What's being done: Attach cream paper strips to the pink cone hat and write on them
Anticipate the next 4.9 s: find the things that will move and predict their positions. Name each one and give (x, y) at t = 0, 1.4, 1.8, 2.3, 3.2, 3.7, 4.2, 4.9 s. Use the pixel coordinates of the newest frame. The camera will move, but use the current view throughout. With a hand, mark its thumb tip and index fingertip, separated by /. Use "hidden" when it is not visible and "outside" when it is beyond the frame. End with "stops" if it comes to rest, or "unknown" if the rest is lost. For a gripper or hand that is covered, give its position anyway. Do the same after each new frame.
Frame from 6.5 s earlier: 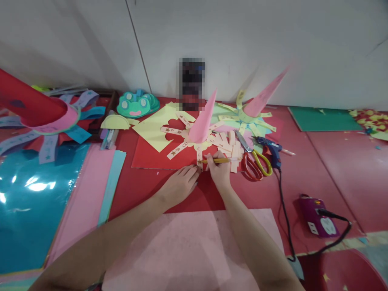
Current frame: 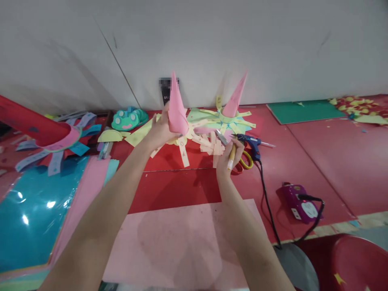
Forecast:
pink cone hat with cream strips: (178, 120) (176, 131) stops
yellow pen: (232, 157) (190, 167) (187, 162) (186, 165) (204, 156) (196, 158) stops
left hand: (180, 135)/(173, 107) (179, 177)/(183, 167) (180, 177)/(182, 168) (181, 178)/(183, 169) (180, 178)/(184, 169) (179, 178)/(184, 172) (178, 179)/(185, 171) (176, 179)/(185, 172)
right hand: (232, 143)/(230, 139) (186, 157)/(183, 152) (184, 158)/(183, 149) (183, 160)/(180, 154) (191, 149)/(192, 155) (184, 153)/(189, 161) (182, 154)/(187, 162) (186, 153)/(191, 162)

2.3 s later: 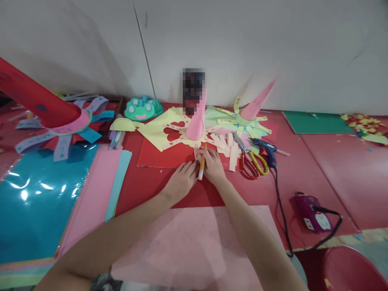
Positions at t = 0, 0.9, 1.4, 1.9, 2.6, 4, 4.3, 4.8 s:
yellow pen: (202, 163) (225, 156) (217, 157) stops
right hand: (200, 158)/(196, 151) (212, 147)/(211, 153) (204, 151)/(208, 160) (202, 152)/(206, 161) (205, 151)/(209, 161) (203, 151)/(206, 160) (203, 151)/(206, 160) (207, 152)/(212, 161)

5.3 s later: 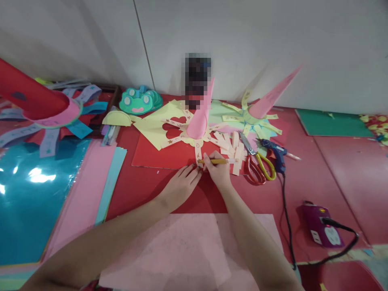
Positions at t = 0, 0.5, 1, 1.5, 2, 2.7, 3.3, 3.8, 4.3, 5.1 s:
yellow pen: (218, 161) (218, 161) (218, 161) (218, 161) (220, 160) (218, 161) (218, 160) (219, 160) (220, 160) (252, 161)
left hand: (192, 179)/(200, 172) (191, 179)/(201, 172) (191, 179)/(201, 172) (191, 179)/(201, 172) (191, 179)/(200, 172) (191, 179)/(201, 172) (190, 179)/(201, 172) (191, 179)/(201, 172) (191, 179)/(201, 173) (189, 164)/(194, 156)
right hand: (204, 154)/(208, 164) (207, 153)/(210, 163) (207, 153)/(211, 164) (206, 153)/(210, 164) (208, 153)/(213, 164) (206, 154)/(210, 164) (206, 152)/(210, 163) (206, 153)/(210, 163) (208, 154)/(213, 163) (252, 145)/(248, 142)

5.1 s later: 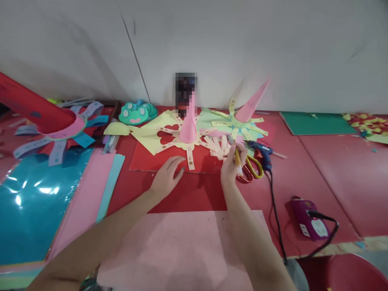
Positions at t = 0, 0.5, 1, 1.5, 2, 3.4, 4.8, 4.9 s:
pink cone hat with cream strips: (189, 130) (190, 124) (191, 124) (191, 123) hidden (186, 130) (183, 115) (179, 111)
yellow pen: (238, 160) (242, 158) (242, 158) (247, 161) (245, 162) (232, 161) (230, 157) (231, 157)
left hand: (181, 167)/(185, 158) (195, 133)/(181, 114) unknown
right hand: (235, 146)/(233, 144) (240, 145)/(237, 143) (241, 145)/(239, 144) (250, 147)/(248, 145) (246, 147)/(245, 145) (229, 148)/(229, 145) (231, 146)/(228, 142) (232, 146)/(229, 142)

